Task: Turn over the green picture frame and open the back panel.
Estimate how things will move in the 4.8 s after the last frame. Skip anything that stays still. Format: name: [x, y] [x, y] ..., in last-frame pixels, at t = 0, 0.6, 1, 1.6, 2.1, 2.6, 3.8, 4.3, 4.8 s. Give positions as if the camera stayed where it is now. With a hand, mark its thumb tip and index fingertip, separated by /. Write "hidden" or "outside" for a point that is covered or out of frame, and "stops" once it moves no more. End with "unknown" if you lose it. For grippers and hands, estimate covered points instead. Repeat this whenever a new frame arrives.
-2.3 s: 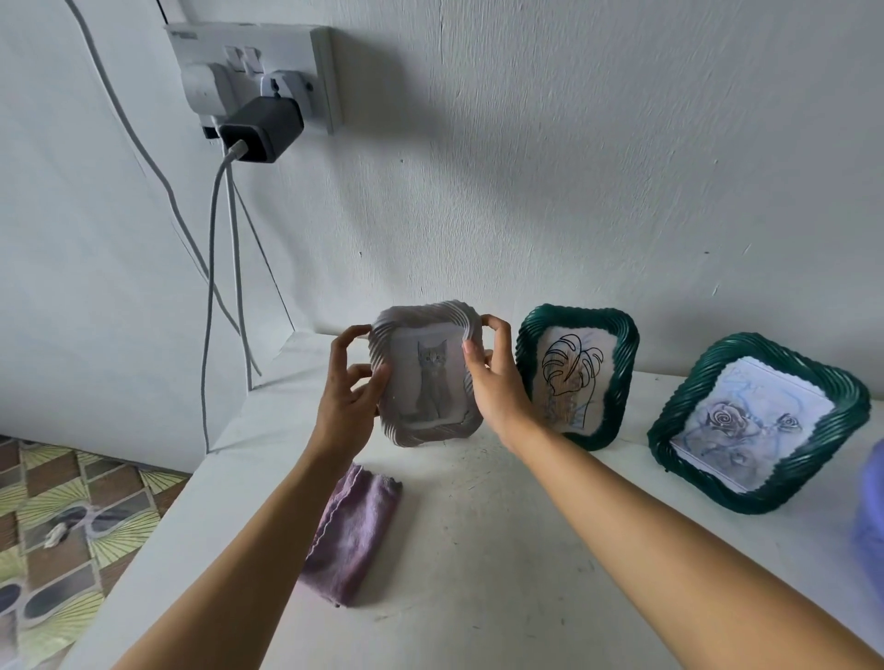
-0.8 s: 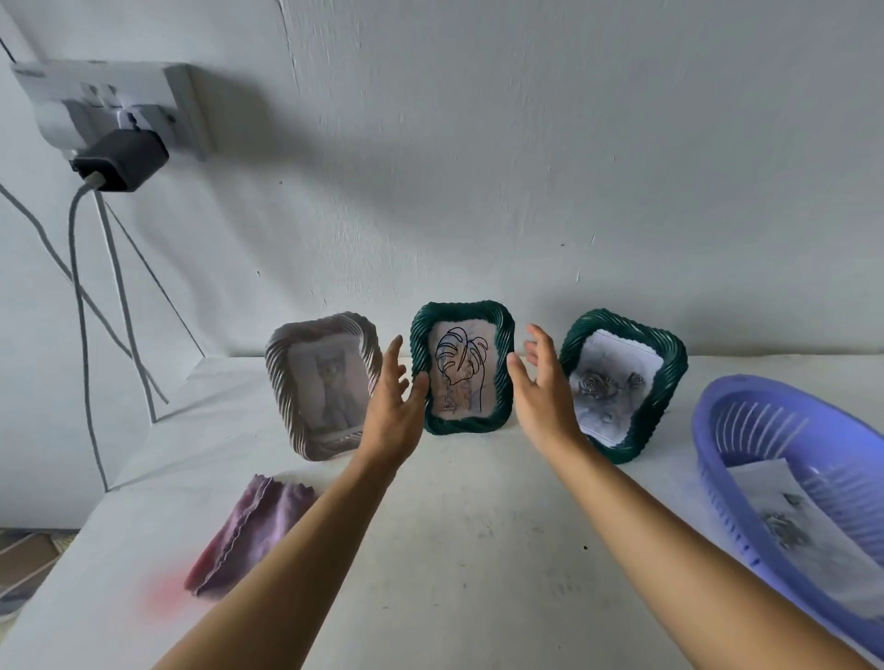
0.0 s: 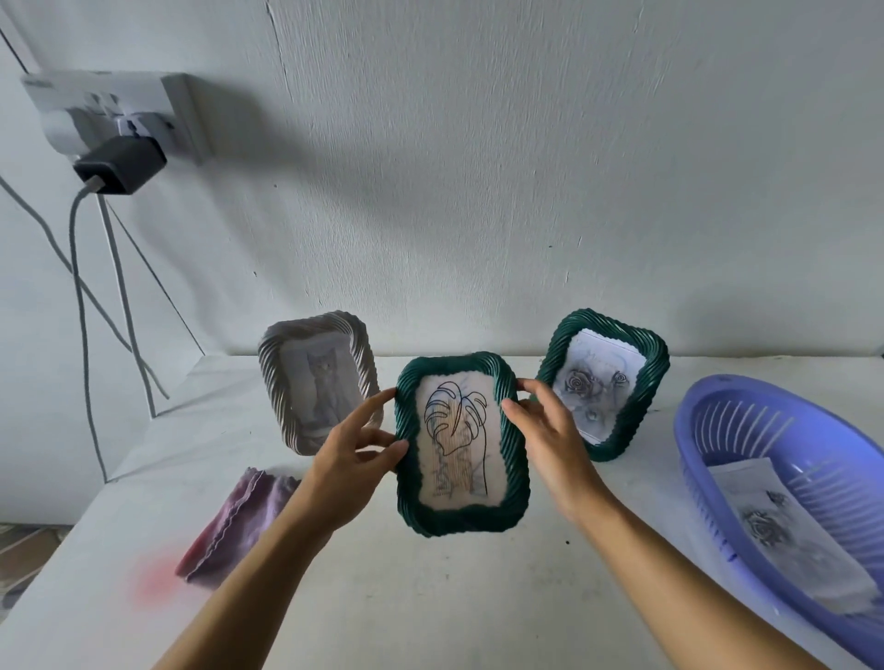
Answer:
green woven picture frame: [461, 443] [499, 523] [538, 542] [448, 537] [456, 560] [458, 556] stops
paper with leaf drawing: [460, 441] [496, 518] [527, 535] hidden hidden hidden hidden hidden hidden
left hand: [404, 441]/[399, 388] [438, 527]/[433, 465] [483, 547]/[480, 507] [429, 489]/[447, 458] [412, 557]/[401, 525] [425, 536]/[407, 493] [427, 523]/[417, 465] [411, 596]/[407, 535] [409, 604]/[408, 543]
right hand: [501, 402]/[499, 393] [540, 476]/[540, 461] [551, 481]/[556, 448] [445, 467]/[442, 427] [454, 560]/[439, 533] [479, 529]/[489, 487] [471, 522]/[485, 469] [499, 578]/[489, 545] [502, 594]/[491, 562]

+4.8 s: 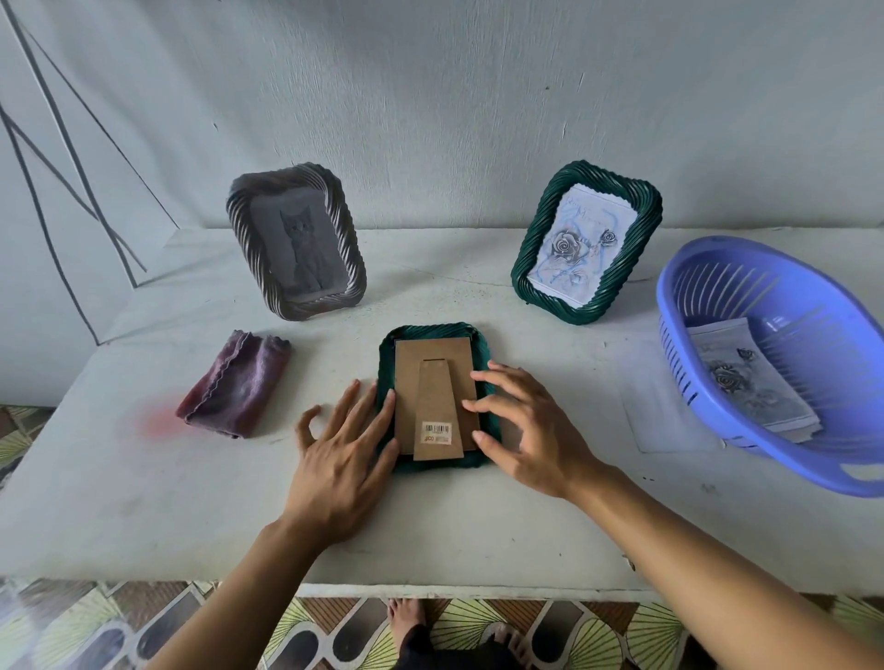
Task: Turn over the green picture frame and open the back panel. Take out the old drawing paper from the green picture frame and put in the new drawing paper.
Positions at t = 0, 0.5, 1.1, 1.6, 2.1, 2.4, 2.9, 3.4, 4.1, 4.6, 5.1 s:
brown cardboard back panel: [435, 397] [435, 397] [435, 397] [445, 394] [449, 386] [418, 366] [319, 365] [364, 368] [329, 386] [338, 397] [335, 406]
paper with leaf drawing: hidden hidden hidden hidden hidden hidden [372, 408] [415, 400] [396, 395] [411, 382] [412, 379]
left hand: [391, 436]/[391, 392] [383, 437]/[389, 393] [387, 438]/[391, 392] [460, 391]/[439, 360] [453, 374]/[456, 356] [392, 349]/[404, 318] [271, 352]/[309, 322] [337, 354]/[356, 321] [325, 393]/[332, 362] [342, 402]/[340, 388] [356, 394]/[348, 394]
right hand: [477, 431]/[468, 407] [482, 429]/[470, 408] [489, 423]/[469, 407] [494, 385]/[483, 356] [498, 389]/[485, 353] [497, 388]/[479, 358] [496, 389]/[475, 363] [496, 384]/[474, 361] [408, 389]/[435, 373] [430, 375]/[439, 350] [428, 370]/[449, 361]

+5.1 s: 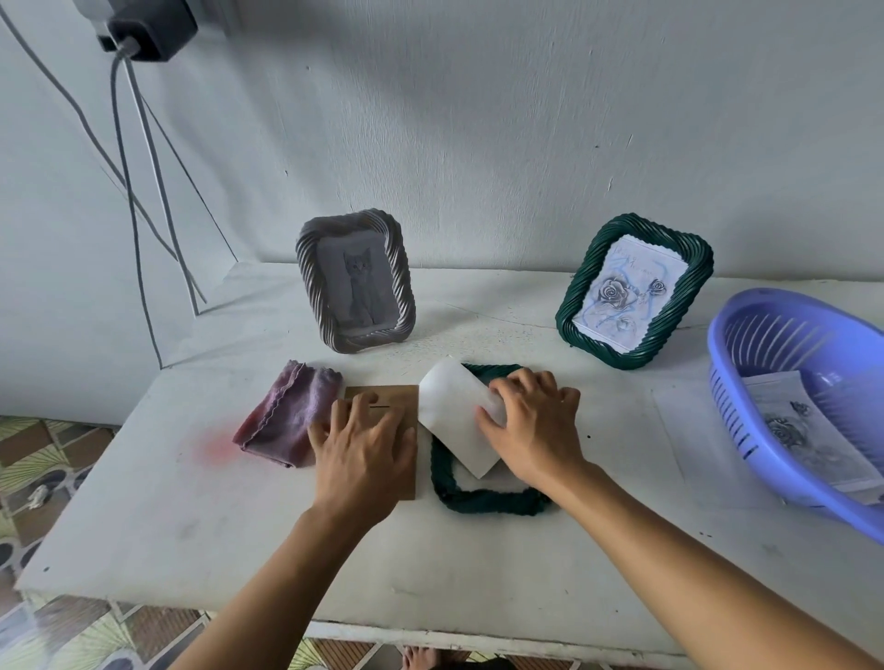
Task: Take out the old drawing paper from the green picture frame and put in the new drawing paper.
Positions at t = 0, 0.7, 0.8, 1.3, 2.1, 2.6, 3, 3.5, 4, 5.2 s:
paper with leaf drawing: [460, 416] [475, 421] [476, 417] [503, 402] [635, 409] [712, 441] [722, 450] [741, 469] [727, 474] [727, 474]
paper with rose drawing: [802, 432] [802, 432] [802, 432] [802, 432] [802, 432] [802, 432] [802, 432] [802, 432] [802, 432] [837, 431]
purple plastic basket: [805, 406] [805, 406] [805, 406] [805, 406] [805, 406] [874, 416] [870, 414] [857, 419] [840, 426] [840, 426]
left hand: [408, 428]/[398, 428] [452, 425]/[437, 399] [454, 424]/[439, 396] [468, 401]/[464, 364] [594, 385]/[607, 350] [663, 417]/[664, 385] [688, 436]/[686, 399] [707, 442]/[697, 411] [694, 379]/[701, 363] [773, 403]/[755, 339]
right hand: [478, 409]/[497, 400] [499, 407]/[505, 378] [505, 402]/[505, 382] [529, 401]/[531, 396] [728, 398]/[740, 358] [791, 373]/[783, 342] [791, 370]/[783, 337] [763, 386]/[758, 349] [767, 378]/[766, 376] [821, 390]/[828, 393]

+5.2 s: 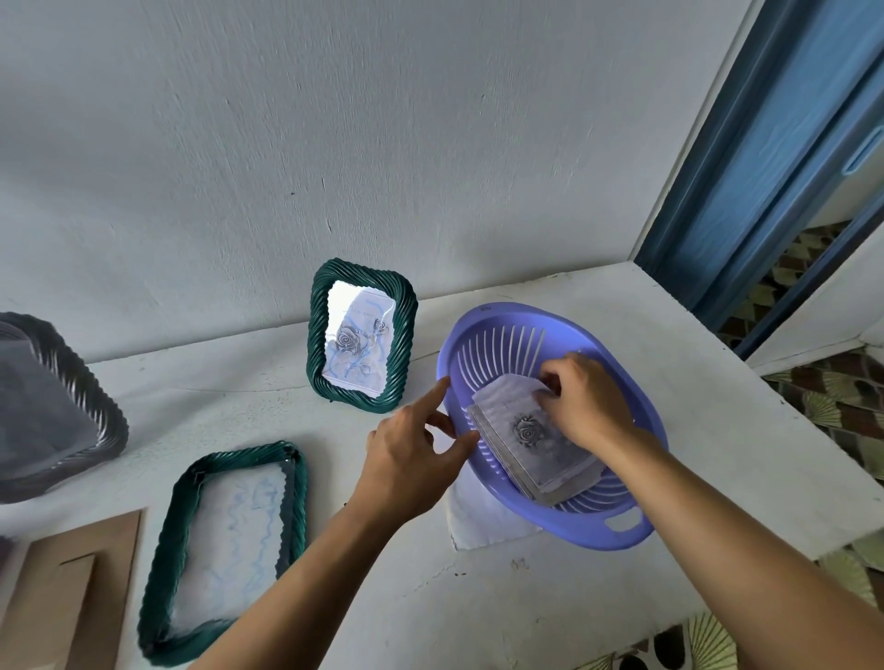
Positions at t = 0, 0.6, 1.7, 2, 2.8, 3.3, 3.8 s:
paper with rose drawing: [532, 435] [443, 394] [148, 555] [145, 570] [155, 560] [161, 562] [158, 569]
left hand: [476, 426]/[455, 365] [423, 408]/[426, 382] [207, 533]/[192, 464] [217, 551]/[148, 450] [186, 579]/[187, 511] [191, 578]/[183, 517] [193, 563]/[194, 518]
right hand: [538, 388]/[543, 389] [473, 359]/[476, 367] [245, 539]/[246, 495] [254, 545]/[258, 504] [273, 509]/[275, 485] [274, 499]/[277, 475] [276, 498]/[272, 480]

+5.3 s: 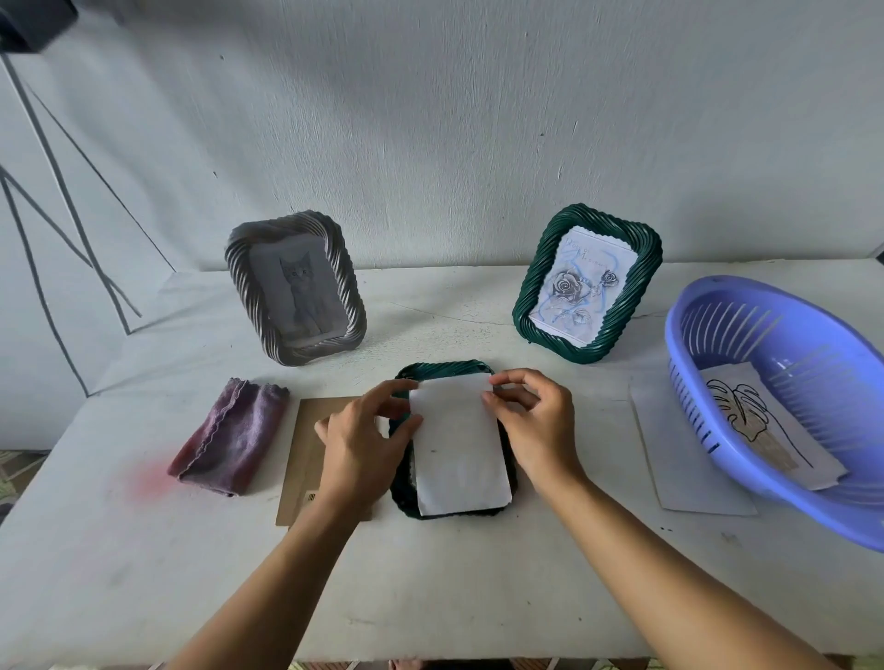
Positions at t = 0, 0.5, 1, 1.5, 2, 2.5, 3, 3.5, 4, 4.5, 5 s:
green woven picture frame: [453, 441] [453, 441] [453, 441] [453, 441] [453, 441] [453, 441] [453, 441] [453, 441] [453, 441] [455, 459] [455, 462]
left hand: [417, 411]/[418, 384] [411, 399]/[414, 374] [405, 393]/[411, 381] [417, 403]/[414, 367] [418, 475]/[411, 430] [425, 486]/[423, 444] [409, 405]/[406, 385] [417, 416]/[414, 393] [421, 420]/[417, 390] [422, 417]/[422, 391] [427, 421]/[429, 404]
right hand: [488, 396]/[493, 385] [482, 395]/[477, 384] [480, 398]/[476, 394] [470, 408]/[474, 391] [483, 452]/[484, 425] [483, 456]/[483, 439] [477, 410]/[475, 396] [462, 402]/[460, 383] [460, 409]/[459, 388] [463, 407]/[462, 387] [467, 401]/[466, 393]

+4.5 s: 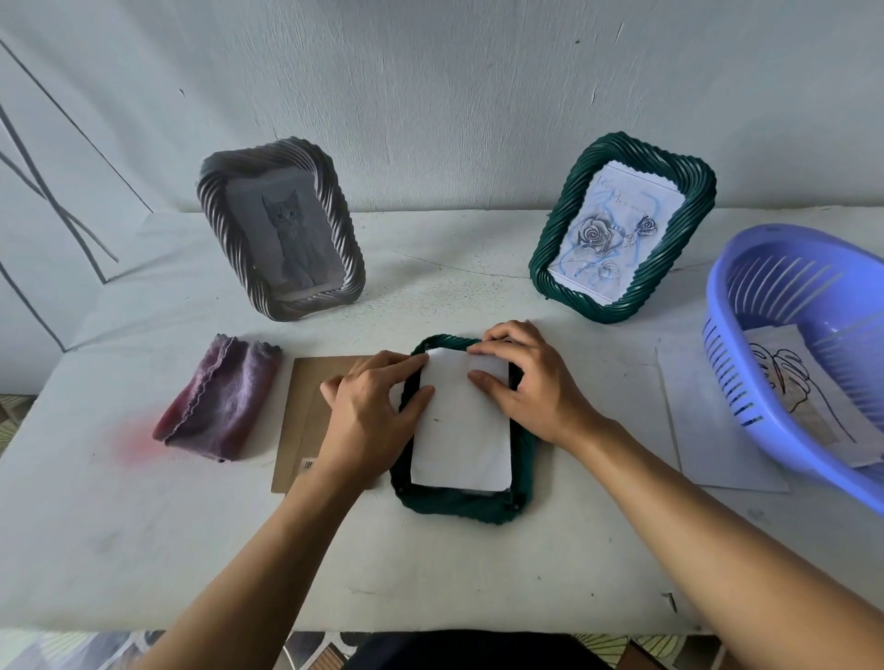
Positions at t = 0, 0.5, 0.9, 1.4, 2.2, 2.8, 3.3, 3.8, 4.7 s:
green woven picture frame: [463, 428] [463, 430] [479, 418] stops
paper with rose drawing: [461, 420] [463, 421] [472, 411] [472, 408] [467, 412] [476, 409] [470, 412] [469, 411] [463, 397]
left hand: [427, 381]/[427, 352] [433, 385]/[434, 367] [433, 381]/[429, 360] [433, 377]/[428, 353] [429, 399]/[428, 370] [448, 373]/[443, 337] [469, 352]/[474, 334] [483, 349]/[489, 332] [428, 353]/[420, 329]
right hand: [472, 370]/[471, 348] [476, 364]/[475, 355] [473, 355]/[468, 343] [509, 357]/[504, 339] [502, 383]/[501, 372] [504, 382]/[516, 366] [495, 389]/[511, 361] [494, 380]/[509, 356] [497, 338]/[503, 352]

